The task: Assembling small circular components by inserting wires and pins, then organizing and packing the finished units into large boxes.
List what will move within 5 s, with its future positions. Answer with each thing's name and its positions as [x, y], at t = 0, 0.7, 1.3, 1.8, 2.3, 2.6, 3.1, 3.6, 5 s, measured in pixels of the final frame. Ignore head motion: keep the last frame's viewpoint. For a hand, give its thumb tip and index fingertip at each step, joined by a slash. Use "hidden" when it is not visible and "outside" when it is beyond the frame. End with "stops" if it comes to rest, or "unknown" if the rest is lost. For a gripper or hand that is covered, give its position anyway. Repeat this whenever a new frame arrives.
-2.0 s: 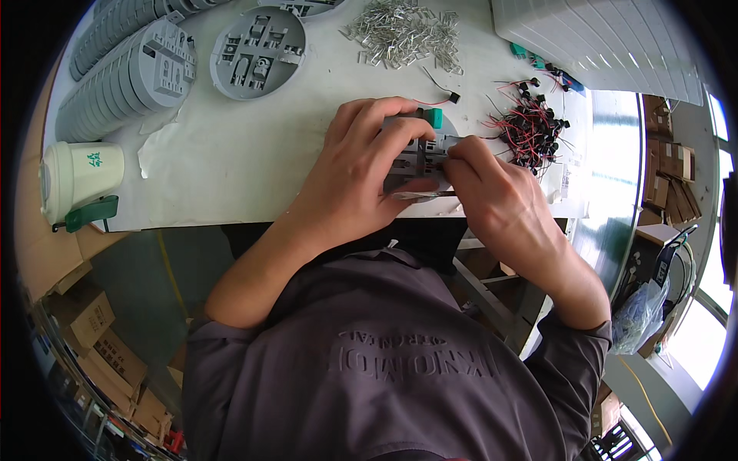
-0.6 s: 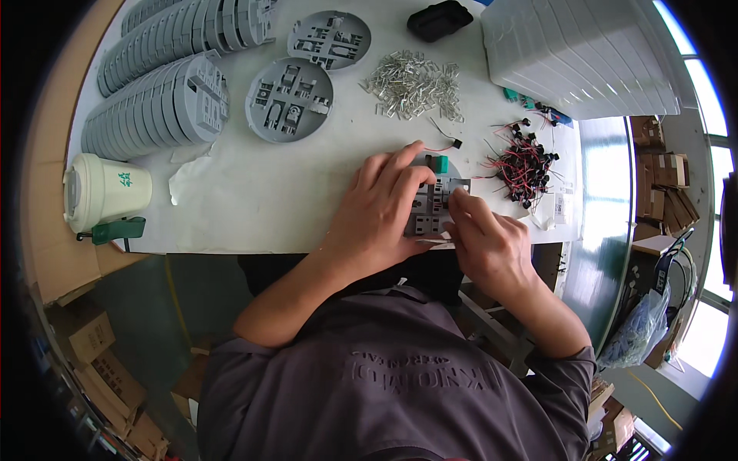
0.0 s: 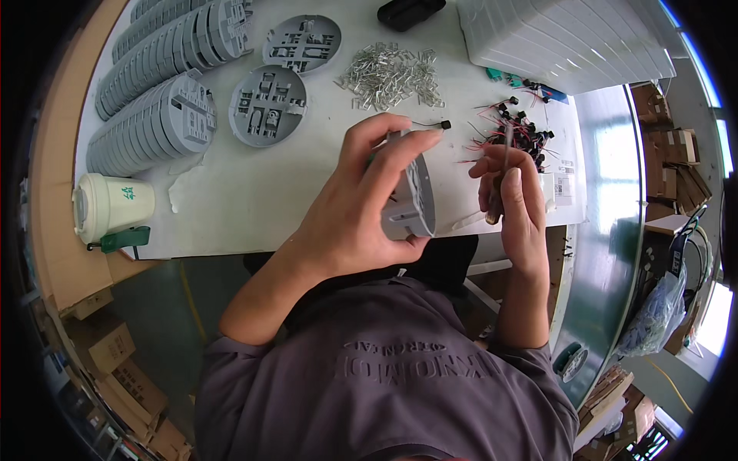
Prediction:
gray round plastic base: [406, 187] [424, 188] [429, 189] [428, 189] [432, 188] [431, 187] [429, 186] [431, 188] [603, 280]
slim metal hand tool: [504, 173] [448, 202] [445, 196] [437, 198] [430, 196] [435, 198] [423, 193] [429, 193] hidden
left hand: [416, 229]/[431, 137] [406, 232]/[408, 148] [407, 234]/[408, 151] stops
right hand: [511, 162]/[479, 163] [462, 204]/[475, 216] [455, 202]/[475, 219] [449, 202]/[469, 220] [443, 197]/[473, 215] [445, 200]/[473, 222] [441, 200]/[473, 221] [439, 197]/[470, 220] [580, 160]/[583, 154]

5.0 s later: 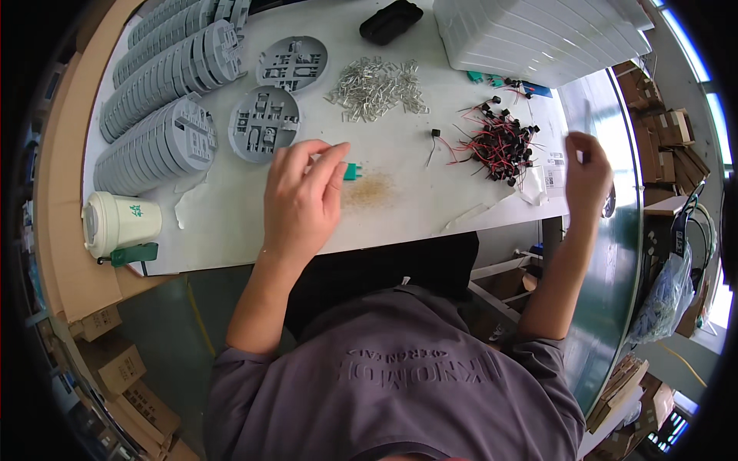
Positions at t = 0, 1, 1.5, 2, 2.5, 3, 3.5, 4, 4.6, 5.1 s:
gray round plastic base: [264, 123] [374, 181] [407, 189] stops
gray round plastic base: [191, 134] [191, 134] [191, 134] [199, 122] [251, 154] [235, 172] stops
short stack of gray round bases: [171, 141] [171, 141] [171, 141] [182, 131] [271, 152] [251, 170] stops
slim metal hand tool: hidden [446, 113] [470, 149] [218, 139] [207, 197] [431, 89] [434, 80] [455, 75] [423, 87] [395, 110]
small green pronged block: [351, 172] [351, 172] [351, 172] [351, 172] [351, 172] [359, 174] [368, 176] [378, 179] [358, 172] [358, 174]
left hand: [334, 169]/[338, 147] [330, 181]/[327, 159] [322, 184]/[315, 165] [184, 167]/[158, 98] [213, 188]/[219, 134] [379, 198]/[387, 167] [384, 201]/[398, 177] [367, 195]/[377, 167] [361, 186]/[357, 156] [365, 189]/[359, 160]
right hand: [568, 150]/[570, 143] [448, 139]/[450, 124] [450, 163]/[451, 143] [232, 160]/[208, 136] [241, 197]/[239, 176] [433, 113]/[434, 106] [428, 110]/[428, 103] [441, 110]/[442, 106] [421, 123]/[419, 118] [408, 119]/[401, 114]

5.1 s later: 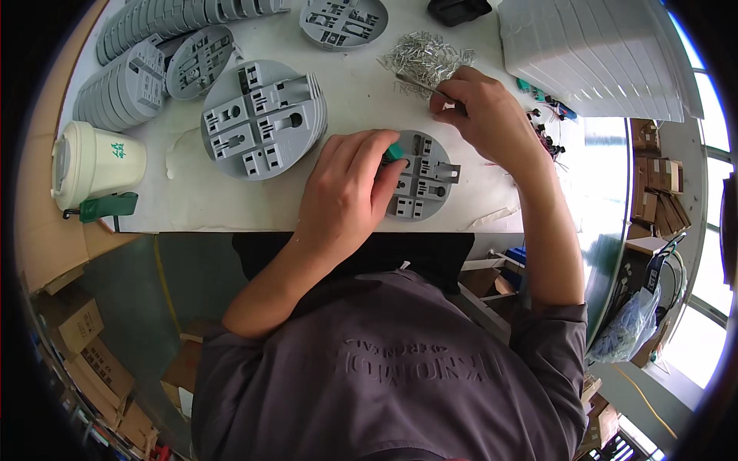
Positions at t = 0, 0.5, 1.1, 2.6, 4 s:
gray round plastic base: [413, 175] [413, 175] [413, 175] [421, 179] [425, 185]
slim metal hand tool: [436, 93] [470, 97] [450, 108] [440, 187] [425, 226]
small green pronged block: [393, 152] [407, 152] [406, 155] [399, 150] [432, 153]
U-shaped metal pin: [447, 107] [440, 112] [438, 136] hidden hidden
left hand: [391, 168]/[397, 138] [398, 166]/[401, 140] [402, 165]/[401, 144] [388, 170]/[394, 143] [411, 161]/[437, 138]
right hand: [447, 107]/[441, 100] [452, 125]/[451, 119] [443, 140]/[447, 135] [437, 168]/[433, 152] [420, 204]/[435, 166]

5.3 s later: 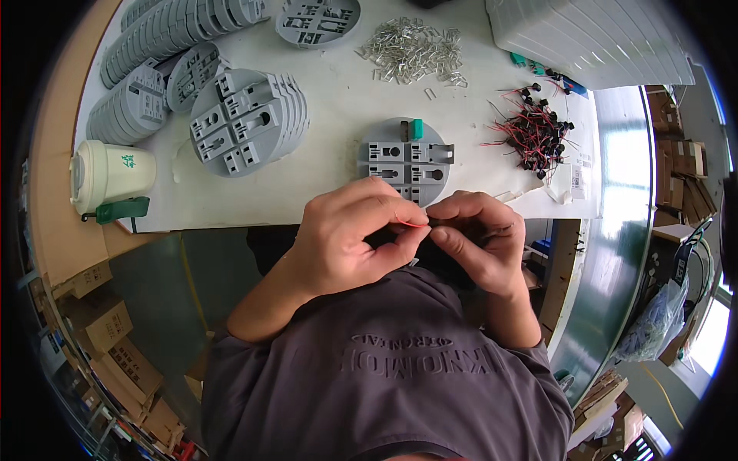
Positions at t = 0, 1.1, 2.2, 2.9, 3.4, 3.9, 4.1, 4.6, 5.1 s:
gray round plastic base: [405, 163] [405, 163] [405, 161] [426, 160] [430, 157] [418, 151] [417, 151] [416, 156] [429, 154]
slim metal hand tool: [494, 232] [496, 232] [450, 182] [534, 187] [456, 171] [443, 168] [440, 169] [427, 166] [430, 204]
small green pronged block: [416, 129] [416, 129] [416, 129] [378, 141] hidden hidden hidden hidden hidden
black buzzer with wires: [430, 224] [435, 222] [438, 171] hidden hidden hidden hidden hidden hidden
left hand: [419, 239]/[433, 208] [421, 228]/[417, 221] [411, 205]/[411, 136] [427, 190]/[439, 115] [413, 204]/[405, 112] [420, 203]/[408, 111] [421, 203]/[409, 110] [431, 213]/[409, 112] [413, 207]/[405, 121]
right hand: [429, 229]/[431, 215] [433, 232]/[436, 217] [454, 190]/[444, 178] [516, 169]/[504, 150] [478, 174]/[481, 177] [462, 172]/[477, 186] [454, 170]/[471, 186] [443, 171]/[476, 187] [442, 207]/[448, 199]

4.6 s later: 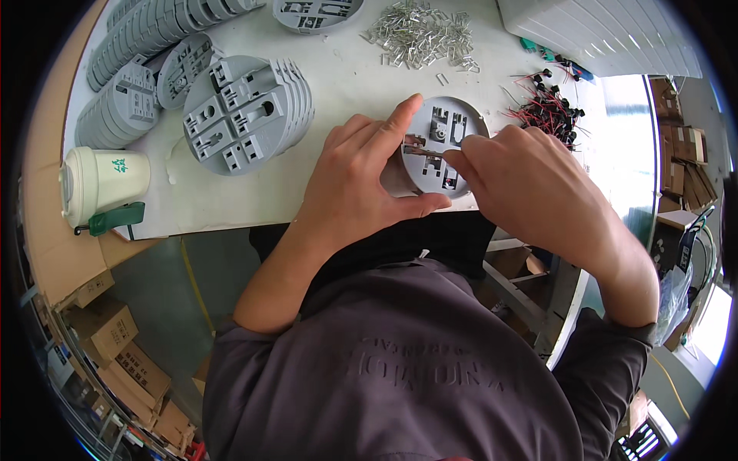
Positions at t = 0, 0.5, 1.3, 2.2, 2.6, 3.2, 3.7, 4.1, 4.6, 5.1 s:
gray round plastic base: [444, 148] [448, 146] [635, 260] stops
gray round plastic base: [236, 116] [236, 116] [236, 116] [435, 164] [427, 147] [430, 148] [424, 149] [428, 155] stops
slim metal hand tool: [443, 156] [445, 195] hidden [449, 56] [474, 70] [444, 77] [458, 144] [449, 122] [484, 124] [443, 180]
small green pronged block: hidden hidden [367, 124] [367, 124] hidden hidden hidden hidden [359, 142] [428, 118]
U-shaped metal pin: hidden hidden hidden hidden [454, 78] [428, 108] hidden hidden hidden hidden
left hand: [446, 204]/[421, 99] [427, 198]/[417, 108] [360, 155]/[369, 81] [447, 210]/[448, 123] [439, 195]/[419, 105] [442, 197]/[418, 104] [440, 202]/[418, 104] [361, 157]/[354, 111] [348, 159]/[358, 125] [411, 131]/[434, 91]
right hand: [460, 161]/[493, 176] [458, 198]/[463, 189] [568, 123]/[569, 114] [456, 85]/[455, 77] [464, 84]/[457, 76] [446, 111]/[451, 99] [457, 143]/[449, 121] [460, 131]/[447, 113] [462, 134]/[450, 111] [450, 173]/[445, 137]

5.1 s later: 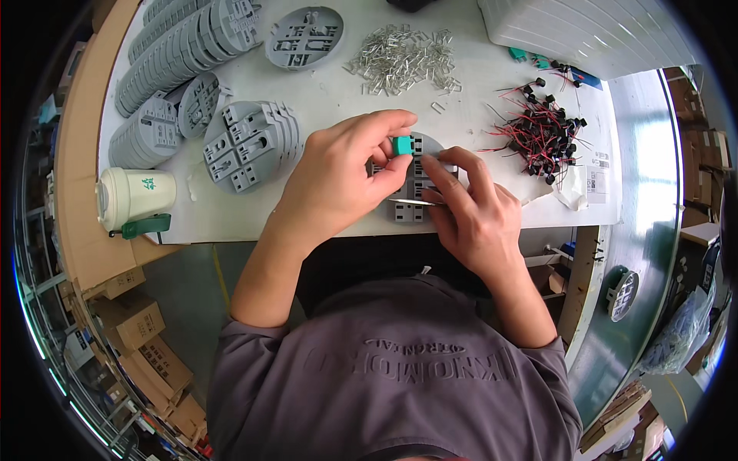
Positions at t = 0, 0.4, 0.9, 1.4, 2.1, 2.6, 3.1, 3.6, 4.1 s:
gray round plastic base: [415, 179] [414, 188] [414, 184] [410, 176] [399, 172] [399, 172] [399, 172] [413, 168] [414, 171]
slim metal hand tool: [429, 203] [425, 206] [420, 207] [520, 62] [492, 203] [506, 191] [504, 238] [444, 186] [446, 228]
black buzzer with wires: hidden hidden hidden [524, 83] [439, 176] [439, 208] [437, 224] [442, 176] hidden
left hand: [390, 157]/[406, 118] [392, 149]/[430, 111] [397, 161]/[422, 123] [410, 163]/[416, 123] [424, 192]/[426, 174] [414, 221]/[418, 215] [412, 230]/[414, 225] [405, 190]/[400, 173] [417, 209]/[404, 140]
right hand: [439, 195]/[428, 161] [434, 195]/[424, 160] [433, 196]/[423, 164] [536, 89]/[533, 76] [446, 185]/[442, 169] [434, 227]/[441, 204] [430, 233]/[436, 215] [463, 188]/[448, 177] [460, 207]/[453, 182]

